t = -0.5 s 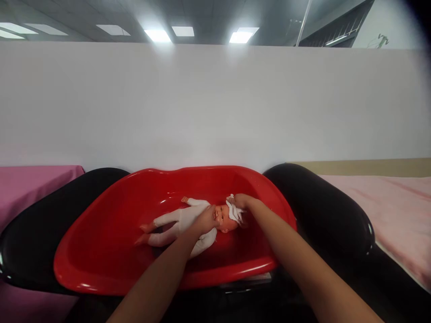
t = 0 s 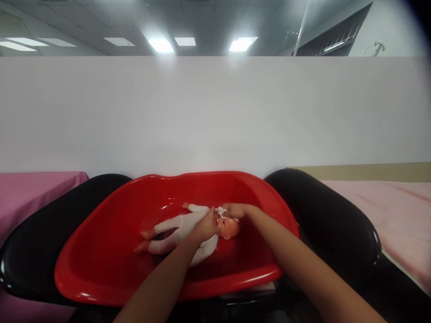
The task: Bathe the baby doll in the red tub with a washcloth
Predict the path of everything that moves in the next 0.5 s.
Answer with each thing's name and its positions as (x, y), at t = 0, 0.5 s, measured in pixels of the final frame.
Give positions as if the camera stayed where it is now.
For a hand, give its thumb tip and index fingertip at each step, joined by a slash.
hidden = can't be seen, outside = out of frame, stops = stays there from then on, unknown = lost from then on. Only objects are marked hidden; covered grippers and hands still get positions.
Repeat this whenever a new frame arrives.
white washcloth: (222, 212) (239, 218)
right hand: (219, 215)/(219, 217) (226, 206)/(234, 214)

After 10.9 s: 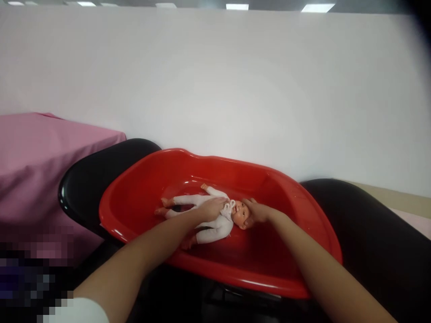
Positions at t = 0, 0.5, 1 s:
white washcloth: hidden (182, 191) (193, 202)

